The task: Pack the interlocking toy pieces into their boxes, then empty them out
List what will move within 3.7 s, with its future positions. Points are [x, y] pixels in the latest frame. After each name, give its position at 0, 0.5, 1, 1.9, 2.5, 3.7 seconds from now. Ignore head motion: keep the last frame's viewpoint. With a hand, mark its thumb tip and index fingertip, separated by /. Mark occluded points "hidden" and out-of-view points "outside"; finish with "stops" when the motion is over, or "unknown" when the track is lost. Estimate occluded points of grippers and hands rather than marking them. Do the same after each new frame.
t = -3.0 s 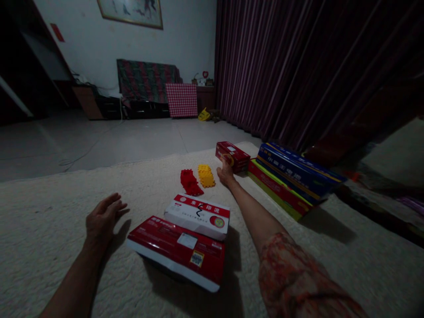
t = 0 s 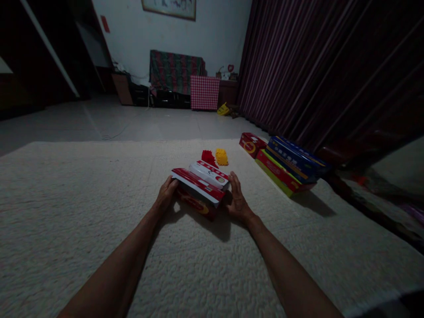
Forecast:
white box with red trim: [211, 174] [228, 175] [243, 175] [249, 174] [235, 175] [249, 171]
red box with white interior: [199, 193] [197, 196] [198, 197] [199, 198] [199, 199] [204, 201]

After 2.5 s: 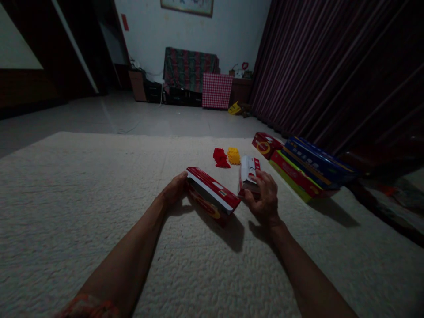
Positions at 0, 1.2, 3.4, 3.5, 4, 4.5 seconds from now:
white box with red trim: [250, 175] [264, 172] stops
left hand: [189, 172]/[198, 174] [194, 179]/[197, 170] [198, 176]/[200, 171] [198, 175]/[199, 169] [197, 167]/[196, 162] [198, 171]/[197, 170]
right hand: [246, 189]/[250, 176] [236, 205]/[231, 189] [240, 174]/[237, 172] [240, 171]/[236, 168] [236, 173]/[231, 173] [233, 175]/[229, 176]

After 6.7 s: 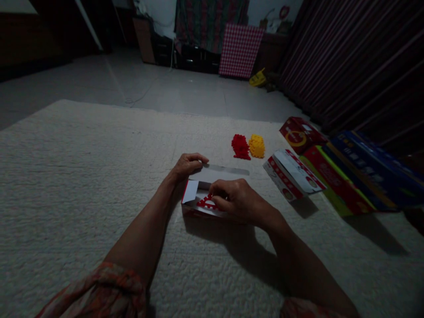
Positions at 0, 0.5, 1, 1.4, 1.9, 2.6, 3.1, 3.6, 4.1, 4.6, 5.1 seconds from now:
left hand: [201, 166]/[207, 163] [201, 167]/[207, 164] [202, 167]/[205, 165] [197, 166]/[201, 164] stops
right hand: [217, 197]/[211, 200] [218, 205]/[218, 205] [214, 205]/[214, 205] [212, 206]/[212, 211] [212, 206]/[212, 209] [233, 181]/[225, 184] [247, 156]/[244, 149] [245, 159]/[244, 153] [245, 159]/[241, 160] [238, 162]/[238, 160] [243, 159]/[244, 154]

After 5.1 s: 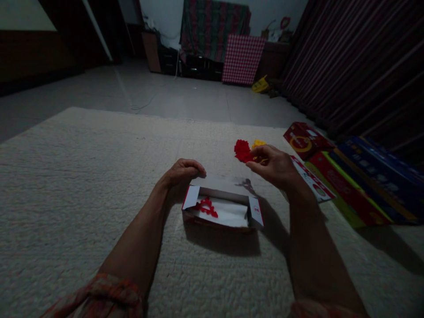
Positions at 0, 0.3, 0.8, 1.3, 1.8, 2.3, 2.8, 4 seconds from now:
red triangular toy piece: [249, 159] [212, 203] [202, 210] [200, 208] [200, 207] [206, 207] stops
right hand: [246, 164]/[247, 159] [224, 208]/[223, 203] [208, 214]/[208, 209] [204, 212]/[201, 212] [205, 211]/[197, 213] [228, 176]/[224, 179] [249, 156]/[248, 150] [248, 171]/[245, 160]

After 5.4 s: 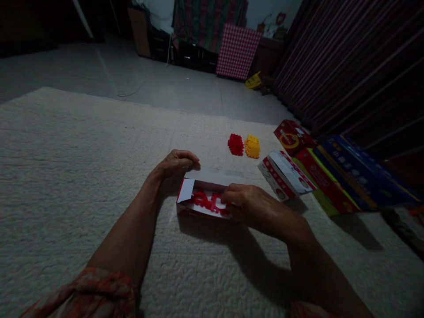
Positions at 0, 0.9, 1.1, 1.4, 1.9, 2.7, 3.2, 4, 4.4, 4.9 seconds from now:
right hand: [232, 208]/[227, 212] [223, 210]/[221, 214] [223, 210]/[224, 213] [225, 209]/[224, 213] [225, 210]/[225, 215] [246, 157]/[241, 152] [238, 154]/[238, 145] [246, 153]/[241, 146] [242, 154]/[238, 149] [235, 156]/[236, 148]

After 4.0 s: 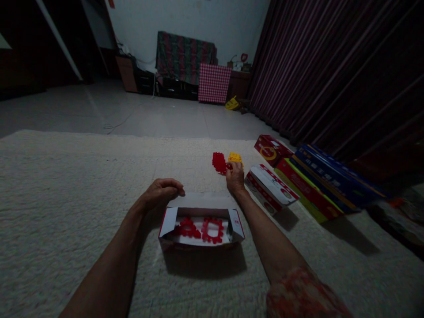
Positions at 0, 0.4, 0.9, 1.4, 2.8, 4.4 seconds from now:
red square toy piece: [226, 168] [222, 174] [222, 172] [222, 168] [188, 231] [190, 232]
right hand: [230, 170]/[225, 164] [227, 172]/[223, 167] [220, 175]/[221, 167] [219, 174]/[220, 167] [188, 243]/[190, 234] [220, 169]/[219, 158]

